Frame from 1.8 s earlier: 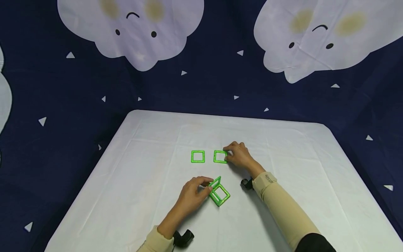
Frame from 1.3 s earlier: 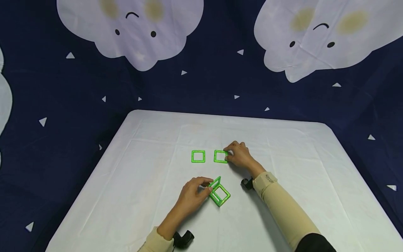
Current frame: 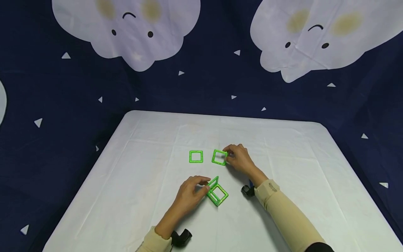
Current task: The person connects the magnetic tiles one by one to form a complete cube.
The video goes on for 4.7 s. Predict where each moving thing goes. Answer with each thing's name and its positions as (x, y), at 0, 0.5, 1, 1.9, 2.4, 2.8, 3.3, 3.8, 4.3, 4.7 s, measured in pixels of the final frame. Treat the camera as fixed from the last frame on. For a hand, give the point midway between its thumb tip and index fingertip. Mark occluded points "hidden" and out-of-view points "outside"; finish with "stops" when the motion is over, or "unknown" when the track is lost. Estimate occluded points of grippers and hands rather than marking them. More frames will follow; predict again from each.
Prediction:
green square magnetic tile: (220, 157) (220, 160) (225, 159) (231, 172) (229, 179) (227, 182) (226, 183) stops
right hand: (225, 155) (226, 157) (231, 158) (238, 173) (236, 180) (234, 182) (232, 184) (230, 186) (229, 185) (228, 183)

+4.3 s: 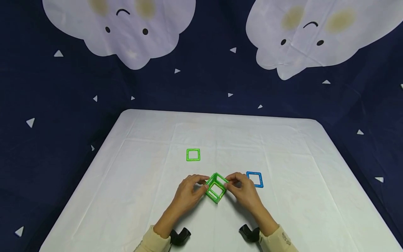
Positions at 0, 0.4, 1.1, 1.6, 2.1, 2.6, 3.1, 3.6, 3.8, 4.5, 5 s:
green square magnetic tile: (221, 181) (220, 180) (217, 178) (216, 179) stops
right hand: (226, 183) (225, 181) (222, 178) (222, 168) (211, 152) (200, 150) (196, 151) stops

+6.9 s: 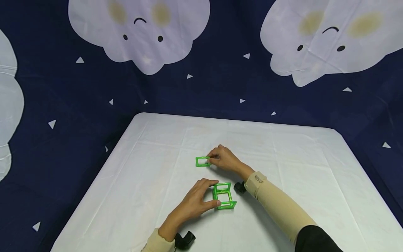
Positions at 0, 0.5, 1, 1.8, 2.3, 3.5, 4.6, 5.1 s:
green square magnetic tile: (203, 162) (209, 156) (217, 156) (234, 164) (241, 175) (241, 189) (237, 193) (235, 194)
right hand: (208, 160) (214, 155) (222, 155) (241, 165) (248, 177) (247, 192) (241, 199) (240, 199)

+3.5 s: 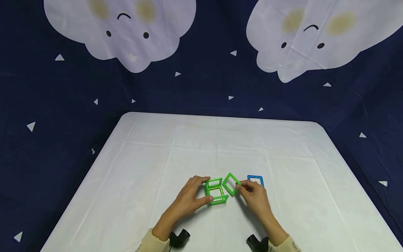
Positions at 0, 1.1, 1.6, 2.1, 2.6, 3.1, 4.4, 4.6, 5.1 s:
green square magnetic tile: (232, 184) (229, 188) stops
right hand: (237, 186) (232, 194) (231, 194) (230, 193) (234, 189) (250, 183) (262, 183) stops

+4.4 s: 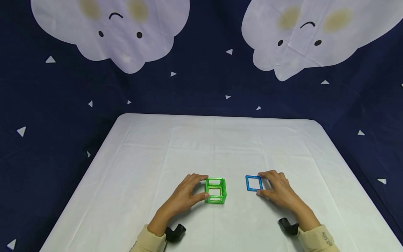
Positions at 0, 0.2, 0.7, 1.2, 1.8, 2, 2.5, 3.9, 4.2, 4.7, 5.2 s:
blue square magnetic tile: (254, 183) (254, 183) (254, 183) (254, 184) (253, 182) (251, 181) (245, 180) (231, 179) (226, 181) (219, 184) (216, 185)
right hand: (260, 184) (260, 184) (260, 184) (259, 184) (259, 184) (257, 184) (250, 182) (236, 181) (231, 183) (225, 185) (222, 187)

